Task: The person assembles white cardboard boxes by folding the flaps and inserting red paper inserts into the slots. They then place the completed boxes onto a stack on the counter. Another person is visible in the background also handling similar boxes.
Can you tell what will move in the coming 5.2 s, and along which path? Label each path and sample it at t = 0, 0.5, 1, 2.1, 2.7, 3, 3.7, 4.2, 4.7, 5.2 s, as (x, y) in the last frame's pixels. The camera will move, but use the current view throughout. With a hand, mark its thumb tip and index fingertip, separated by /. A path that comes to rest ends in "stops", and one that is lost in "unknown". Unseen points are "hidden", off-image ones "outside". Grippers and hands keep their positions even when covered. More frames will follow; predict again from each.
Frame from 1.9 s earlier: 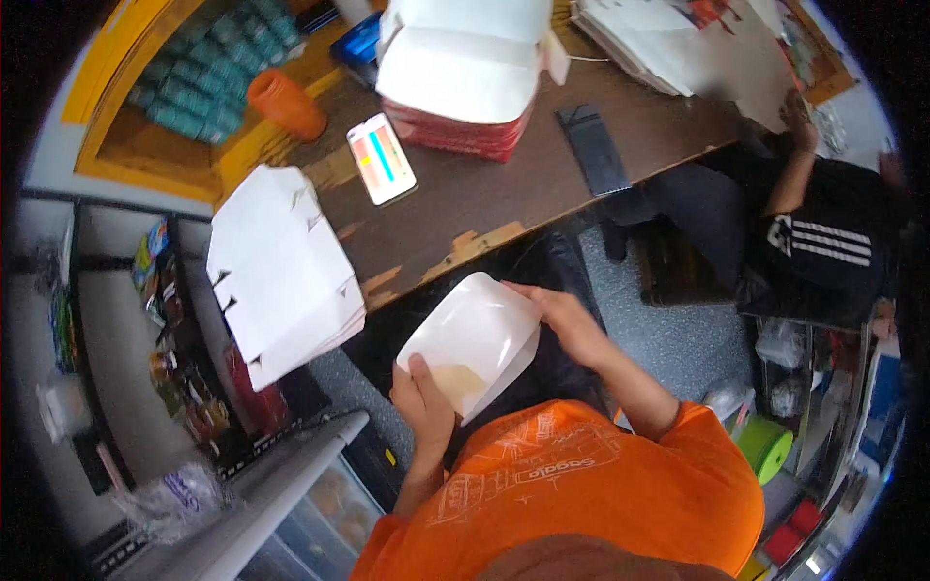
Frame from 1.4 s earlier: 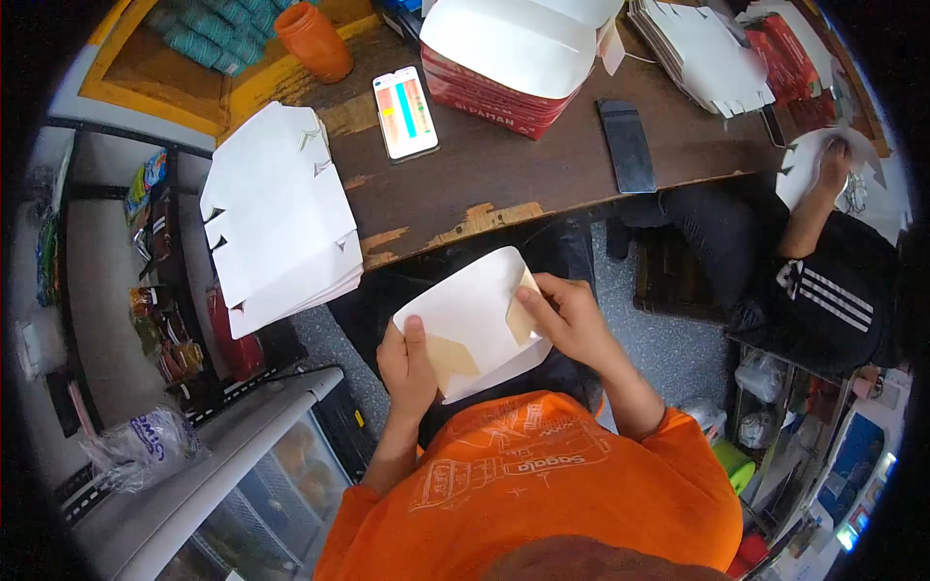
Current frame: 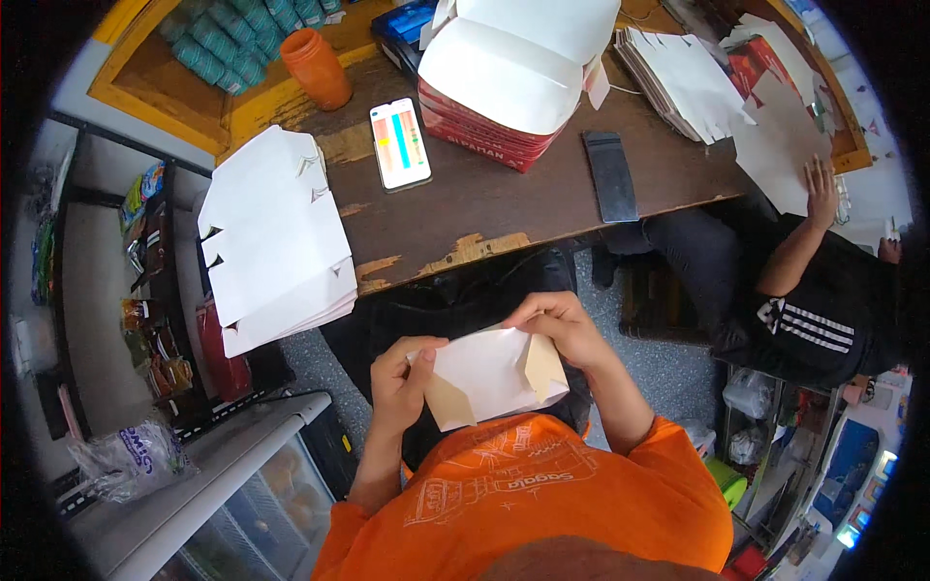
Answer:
folded white and red cardboard box: (491, 376) (491, 387) (473, 376) (473, 328) (564, 14) (514, 18) (512, 10) (511, 6) (510, 9) (523, 26)
left hand: (431, 347)/(441, 338) (438, 350)/(440, 347) (419, 326)/(423, 327) (411, 315)/(423, 326) (407, 219)/(419, 194) (506, 167)/(476, 116) (538, 124)/(507, 117) (546, 111)/(520, 102) (540, 117)/(520, 100) (530, 130)/(558, 74)
right hand: (519, 325)/(504, 322) (503, 341)/(494, 331) (497, 333)/(495, 329) (525, 386)/(533, 297) (593, 155)/(618, 50) (534, 132)/(557, 45) (553, 136)/(581, 93) (560, 138)/(557, 126) (560, 138)/(557, 126) (557, 147)/(554, 134)

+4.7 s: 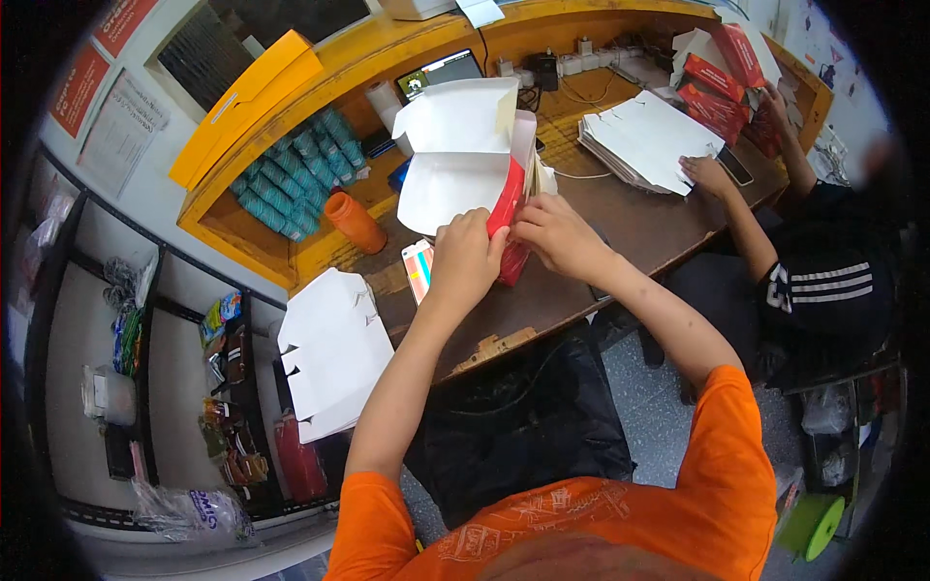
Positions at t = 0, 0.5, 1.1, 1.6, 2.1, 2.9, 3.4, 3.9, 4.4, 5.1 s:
folded white and red cardboard box: (461, 157) (472, 167) (474, 167) (473, 164) (475, 162) (494, 166) (510, 173) (510, 156) (514, 160) (518, 166)
left hand: (505, 232)/(489, 224) (502, 244)/(506, 195) (501, 239)/(505, 192) (503, 239)/(503, 191) (515, 217)/(514, 181) (441, 175)/(427, 159) (471, 237)/(444, 227) (475, 228)/(443, 214) (477, 228)/(443, 210) (474, 228)/(457, 216)
right hand: (530, 243)/(521, 234) (529, 250)/(522, 241) (538, 240)/(524, 227) (537, 238)/(524, 225) (542, 239)/(521, 222) (551, 223)/(549, 210) (554, 179)/(562, 166) (469, 215)/(488, 210) (472, 215)/(489, 210) (469, 224)/(489, 213)

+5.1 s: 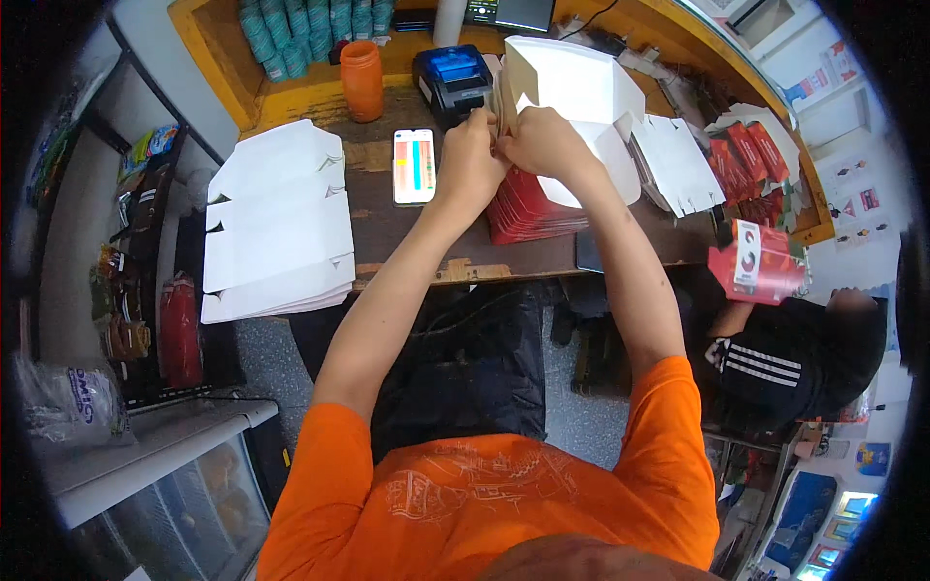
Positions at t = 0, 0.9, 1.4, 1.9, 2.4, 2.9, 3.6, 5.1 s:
folded white and red cardboard box: (573, 113) (567, 131) (545, 103) (532, 96) (525, 89) stops
stack of nested red boxes: (532, 209) (550, 218) (523, 185) (513, 175) (495, 165) stops
flat white and red box blank: (279, 221) (279, 221) (279, 221) (279, 221) (279, 221) (286, 211) (283, 209) (206, 237)
left hand: (506, 144)/(495, 124) (502, 145)/(494, 133) (453, 98)/(459, 106) (450, 124)/(453, 135) (292, 322)/(296, 244) (280, 253)/(283, 253) (303, 269)/(296, 263) (203, 263)/(194, 249)
right hand: (502, 139)/(522, 139) (630, 167)/(601, 174) (609, 144)/(577, 148) (527, 201)/(558, 177) (529, 214)/(548, 203) (695, 479)/(559, 487) (411, 220)/(427, 191) (375, 196)/(422, 172)

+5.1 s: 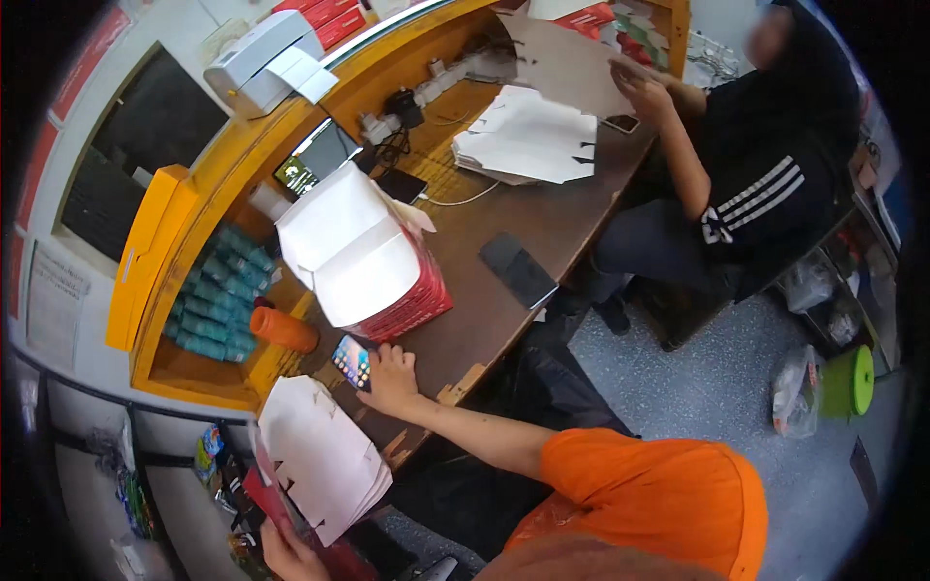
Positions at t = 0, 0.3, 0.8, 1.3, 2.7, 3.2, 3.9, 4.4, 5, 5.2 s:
flat white and red box blank: (276, 505) (434, 517) (461, 487) (469, 481) (485, 474) (487, 472) (486, 478) stops
left hand: (287, 519)/(277, 514) (472, 504)/(474, 503) (490, 433)/(509, 445) (489, 457)/(485, 453) (518, 458)/(518, 460) (516, 458)/(519, 459) (522, 458)/(522, 459) (531, 462)/(515, 459) stops
right hand: (362, 392)/(374, 350) (449, 473)/(448, 465) (512, 455)/(500, 444) (519, 438)/(509, 429) (531, 445)/(523, 446) (537, 451)/(524, 451) (531, 455)/(527, 451) (525, 459)/(526, 453) stops

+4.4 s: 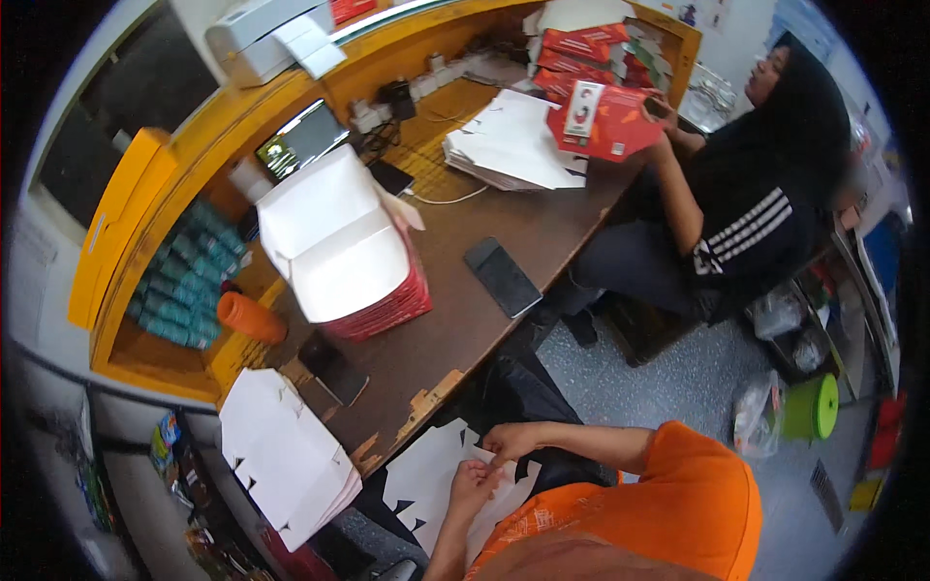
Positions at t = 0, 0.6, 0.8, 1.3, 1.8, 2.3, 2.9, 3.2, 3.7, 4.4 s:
flat white and red box blank: (453, 485) (448, 488) (449, 486) (444, 489) (449, 489) (448, 480) (442, 483) (445, 484) (437, 492) (430, 495)
left hand: (501, 470)/(484, 466) (496, 468)/(480, 465) (501, 469)/(483, 465) (499, 477)/(477, 470) (437, 489)/(447, 470) outside/(435, 567) (432, 566)/(453, 529) outside/(418, 560) (453, 486)/(462, 482) (474, 476)/(456, 473)
right hand: (495, 467)/(496, 461) (489, 469)/(492, 466) (489, 466)/(494, 461) (490, 470)/(483, 463) (489, 462)/(481, 456) (493, 458)/(479, 453) (493, 460)/(478, 453) (493, 460)/(479, 454) (487, 466)/(471, 460) (477, 469)/(477, 467)

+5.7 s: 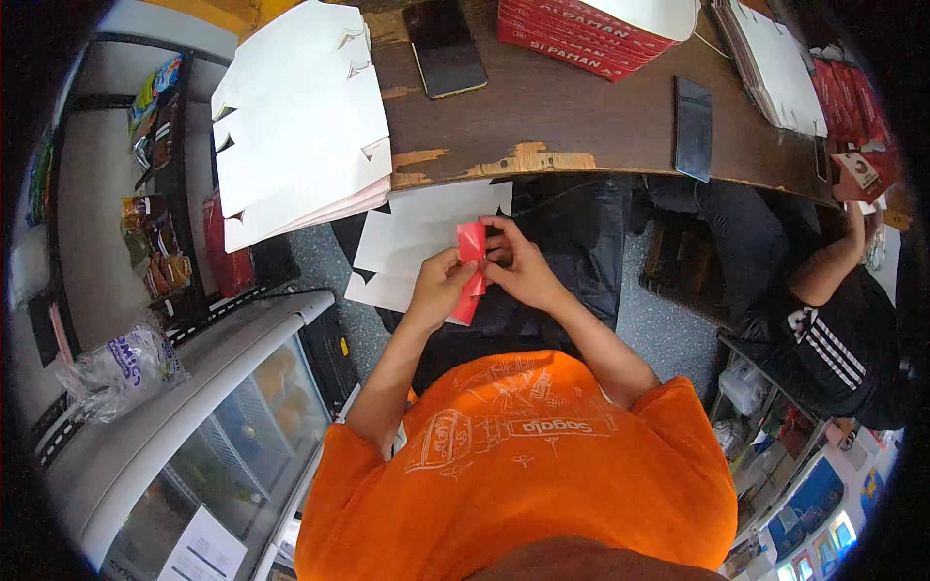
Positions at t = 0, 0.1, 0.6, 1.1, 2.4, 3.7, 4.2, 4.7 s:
right hand: (484, 265)/(482, 223) (485, 265)/(482, 222) (490, 264)/(483, 225) (488, 273)/(483, 226) (488, 271)/(487, 238) (490, 279)/(470, 212) (484, 264)/(477, 218) (475, 253)/(468, 272)

